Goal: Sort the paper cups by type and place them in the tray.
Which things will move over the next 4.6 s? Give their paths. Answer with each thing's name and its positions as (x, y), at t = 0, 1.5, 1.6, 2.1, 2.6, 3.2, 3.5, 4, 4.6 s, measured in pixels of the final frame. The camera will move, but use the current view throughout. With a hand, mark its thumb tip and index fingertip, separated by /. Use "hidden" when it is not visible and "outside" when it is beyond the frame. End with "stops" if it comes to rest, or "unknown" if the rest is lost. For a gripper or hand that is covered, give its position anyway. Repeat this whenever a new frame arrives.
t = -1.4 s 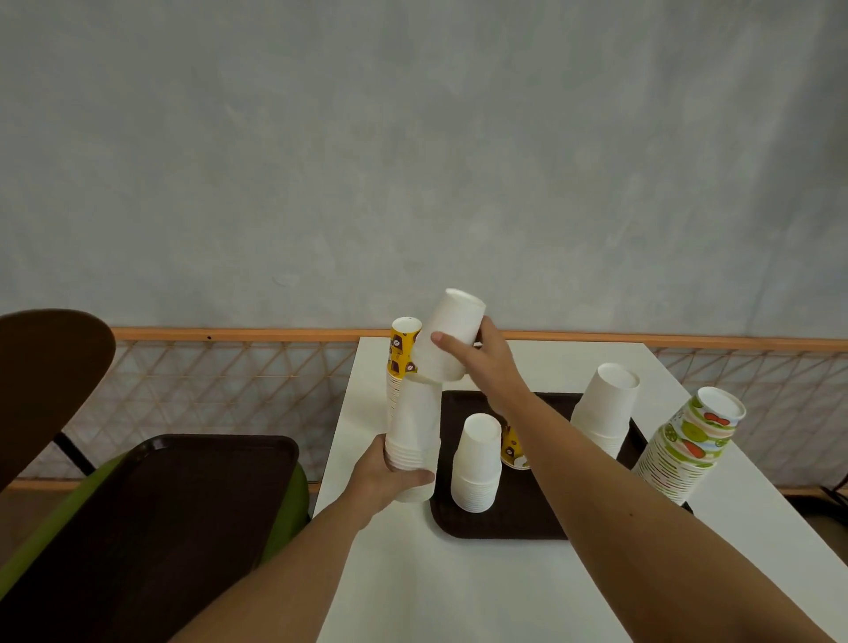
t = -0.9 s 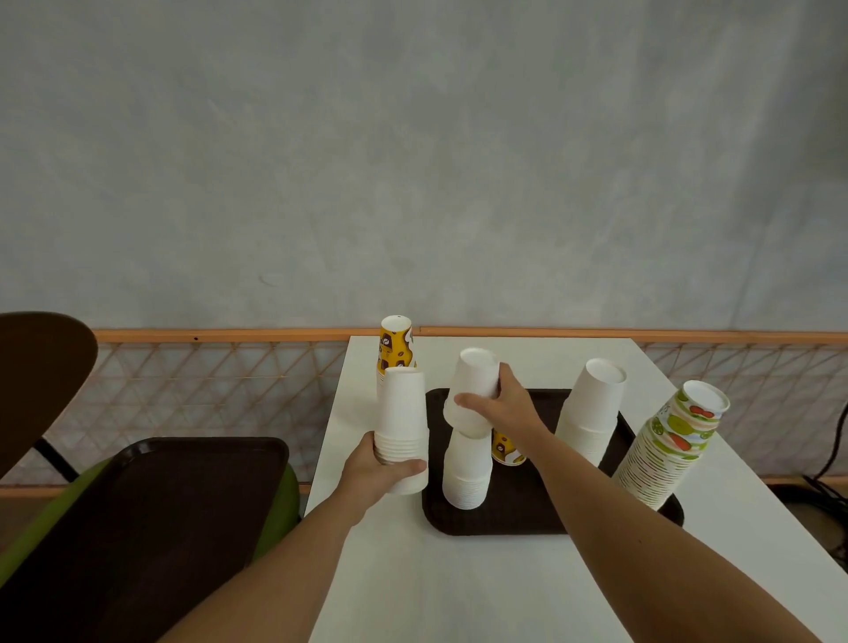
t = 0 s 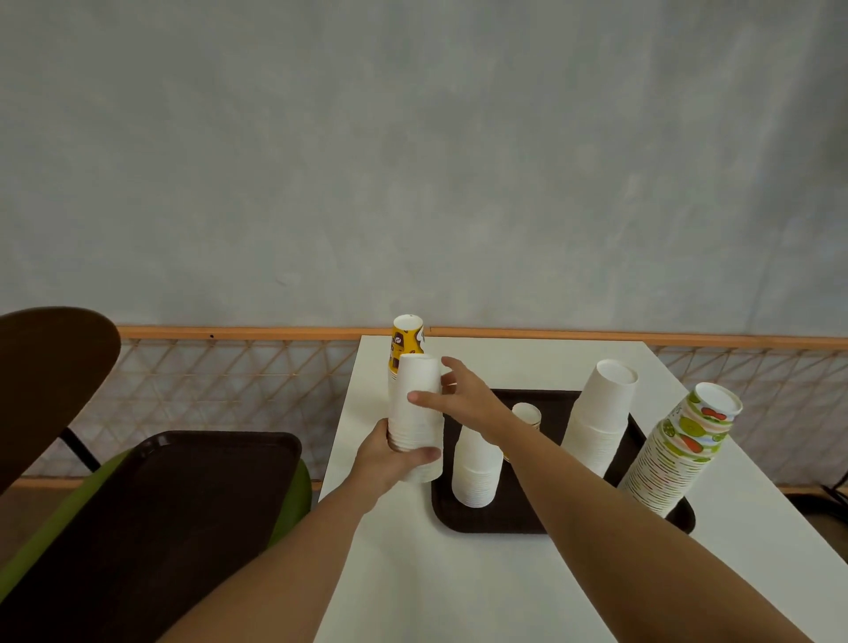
stack of white paper cups: (417, 422) (418, 426) (421, 425) (422, 422) (429, 410) (429, 416) (427, 411) (419, 409) (424, 398)
few nested white paper cups: (417, 387) (487, 371) (487, 385) (482, 429) (482, 429) (482, 429) (482, 429) hidden hidden
few nested white paper cups: hidden hidden hidden hidden (430, 385) (438, 364) (461, 326) (490, 380) (484, 425)
left hand: (438, 450)/(409, 423) (439, 456)/(407, 422) (443, 454)/(410, 420) (443, 453)/(409, 419) (450, 432)/(421, 402) (449, 449)/(419, 405) (445, 455)/(415, 410) (439, 448)/(408, 414) (446, 433)/(413, 402)
right hand: (406, 392)/(437, 358) (468, 369)/(500, 349) (466, 387)/(498, 364) (461, 400)/(492, 370) (424, 379)/(451, 346) (421, 360)/(441, 338) (450, 320)/(475, 303) (469, 383)/(501, 351) (447, 357)/(474, 332)

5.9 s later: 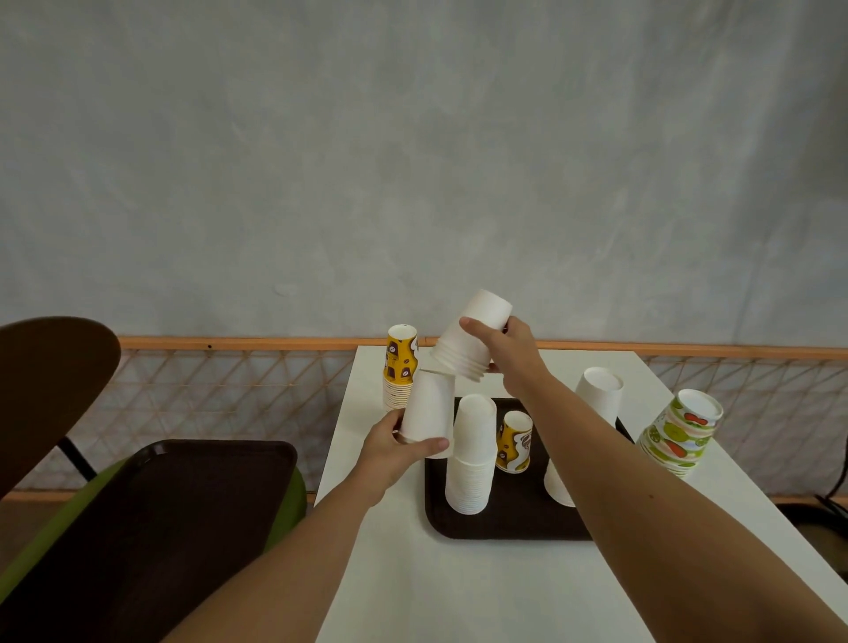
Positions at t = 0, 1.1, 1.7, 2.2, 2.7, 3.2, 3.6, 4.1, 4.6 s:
stack of white paper cups: (428, 412) (419, 384) (467, 344) (480, 405) stops
few nested white paper cups: (473, 333) (477, 417) (477, 417) hidden hidden hidden hidden hidden hidden
left hand: (447, 442)/(418, 412) (434, 403)/(415, 393) (490, 365)/(459, 340) (496, 396)/(458, 360) (403, 366)/(403, 366) (382, 394)/(364, 381) (392, 414)/(365, 391) (415, 424)/(389, 397) (406, 430)/(388, 405)
right hand: (463, 319)/(481, 318) (459, 348)/(481, 318) (464, 342)/(477, 295) (482, 361)/(487, 343) (434, 332)/(437, 319) (382, 346)/(411, 307) (374, 344)/(426, 320) (389, 353)/(414, 342) (381, 349)/(407, 339)

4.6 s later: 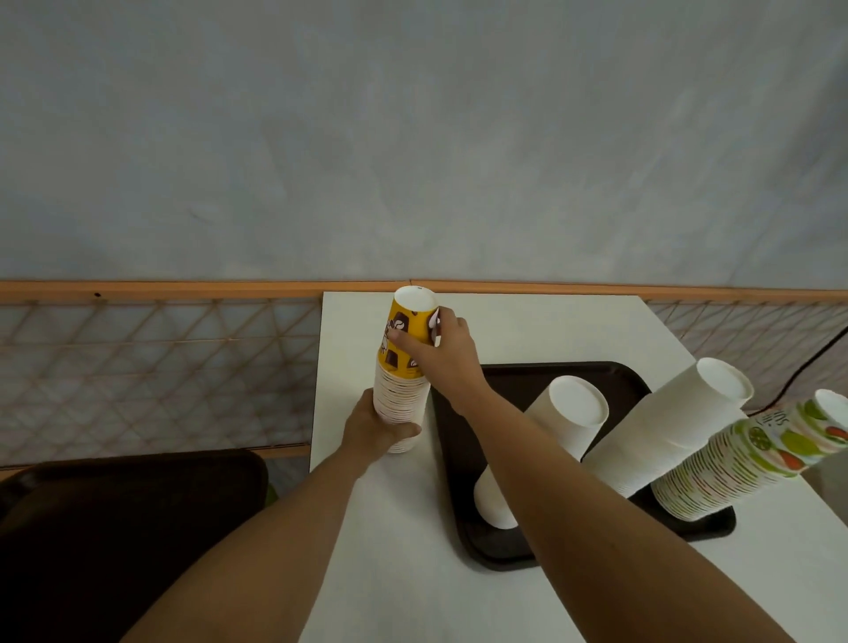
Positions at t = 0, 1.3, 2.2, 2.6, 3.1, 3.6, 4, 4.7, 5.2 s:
stack of yellow patterned paper cups: (404, 370) outside (600, 624) (561, 568) (527, 533) (489, 503) (493, 493) (513, 497) (569, 573)
few nested yellow paper cups: hidden (674, 562) (770, 503) outside (755, 343) (606, 373) (589, 401) (587, 444) (587, 444)
left hand: (419, 426)/(387, 387) outside/(534, 576) outside/(512, 547) (566, 609)/(491, 525) (535, 577)/(469, 508) (505, 541)/(435, 490) (506, 531)/(437, 484) (521, 535)/(445, 480) (529, 561)/(449, 493)
right hand: (394, 328)/(424, 307) (674, 608)/(620, 478) (653, 449)/(629, 378) (725, 337)/(706, 291) (660, 318)/(689, 277) (560, 375)/(587, 338) (553, 403)/(581, 364) (603, 289)/(600, 241) (495, 500)/(468, 394)

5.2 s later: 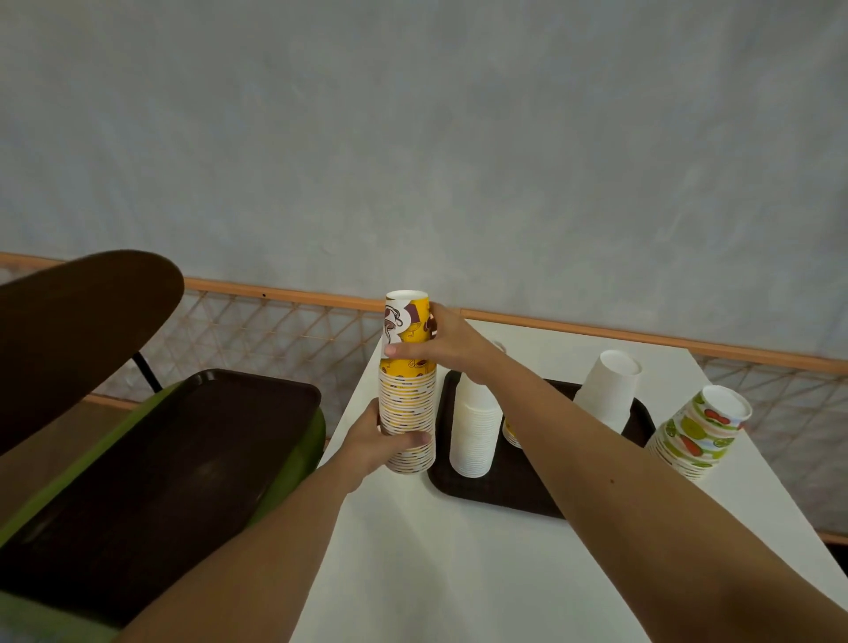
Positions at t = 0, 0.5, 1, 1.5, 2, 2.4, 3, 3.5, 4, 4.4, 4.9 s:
stack of yellow patterned paper cups: (407, 384) (403, 415) (410, 390) (413, 388) (411, 394) (414, 395) (411, 388) (408, 393) (409, 415) (413, 395) (414, 392)
few nested yellow paper cups: (407, 331) (404, 314) (479, 240) (537, 311) (535, 368) (530, 408) stops
few nested yellow paper cups: hidden hidden hidden hidden hidden hidden hidden (406, 345) (410, 310) (485, 244) (542, 314)
right hand: (383, 347)/(399, 315) (385, 322)/(402, 294) (454, 247)/(479, 227) (513, 318)/(545, 300) (516, 375)/(546, 359) (513, 351)/(550, 327) (415, 304)/(450, 259) (384, 366)/(399, 340) (393, 323)/(414, 296) (461, 258)/(489, 238) (516, 327)/(547, 311)

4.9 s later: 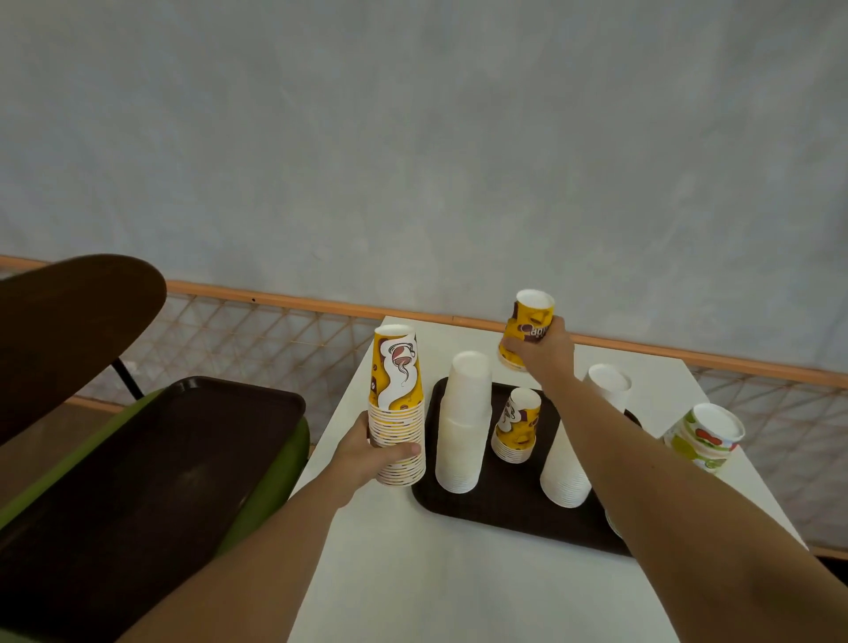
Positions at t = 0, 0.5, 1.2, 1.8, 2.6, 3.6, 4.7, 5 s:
stack of yellow patterned paper cups: (396, 406) (397, 409) (400, 405) (400, 417) (401, 445) (400, 419) stops
few nested yellow paper cups: (527, 327) (528, 372) (521, 412) (521, 412) hidden hidden hidden hidden
few nested yellow paper cups: hidden hidden hidden (403, 373) (417, 332) (531, 359) (509, 410) (509, 410)
left hand: (418, 443)/(391, 411) (420, 442)/(390, 413) (423, 443)/(393, 410) (419, 458)/(398, 424) (416, 476)/(397, 432) (418, 450)/(398, 419) (421, 451)/(399, 416) (416, 456)/(398, 418)
right hand: (503, 340)/(535, 323) (505, 384)/(540, 366) (498, 342)/(528, 322) (379, 385)/(402, 347) (401, 327)/(421, 311) (511, 365)/(546, 352) (449, 305)/(474, 280) (389, 359)/(431, 308)

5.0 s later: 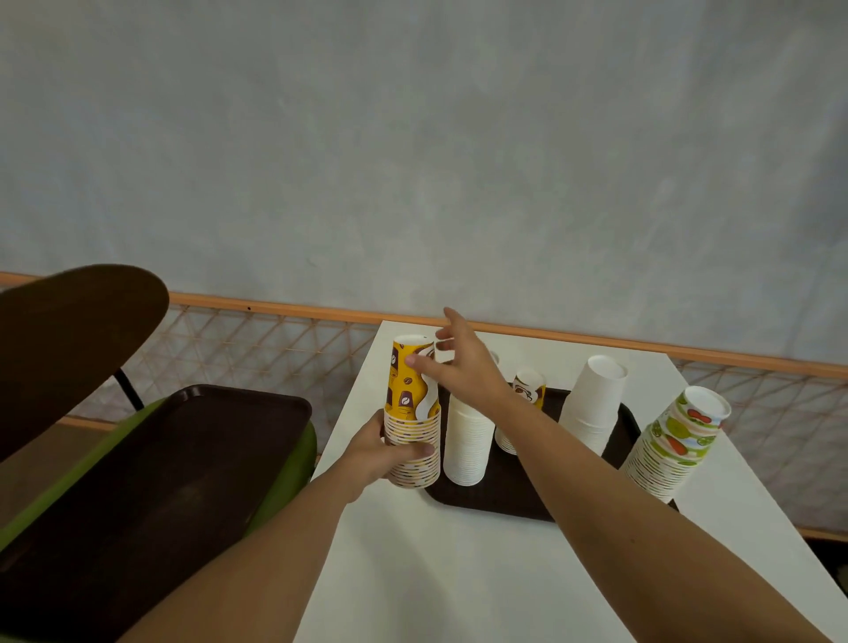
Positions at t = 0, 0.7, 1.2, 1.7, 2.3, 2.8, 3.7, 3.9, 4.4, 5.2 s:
stack of yellow patterned paper cups: (412, 412) (402, 446) (408, 442) (410, 420) (413, 409) (417, 409) (418, 407) (415, 408) (407, 414) (420, 421)
few nested yellow paper cups: hidden (402, 370) (407, 363) (432, 308) (530, 302) (533, 362) (528, 385) stops
few nested yellow paper cups: hidden hidden hidden hidden hidden hidden hidden hidden (408, 380) (482, 279)
left hand: (433, 446)/(411, 412) (421, 461)/(401, 423) (426, 456)/(407, 417) (429, 452)/(406, 414) (434, 440)/(408, 408) (439, 436)/(412, 408) (441, 436)/(414, 404) (437, 438)/(411, 406) (427, 445)/(403, 410) (442, 445)/(414, 409)
right hand: (408, 354)/(442, 306) (391, 377)/(406, 351) (395, 373)/(413, 345) (421, 320)/(441, 295) (508, 309)/(538, 294) (516, 368)/(546, 352) (436, 310)/(459, 280) (402, 359)/(435, 308) (384, 391)/(404, 365) (459, 279)/(482, 263)

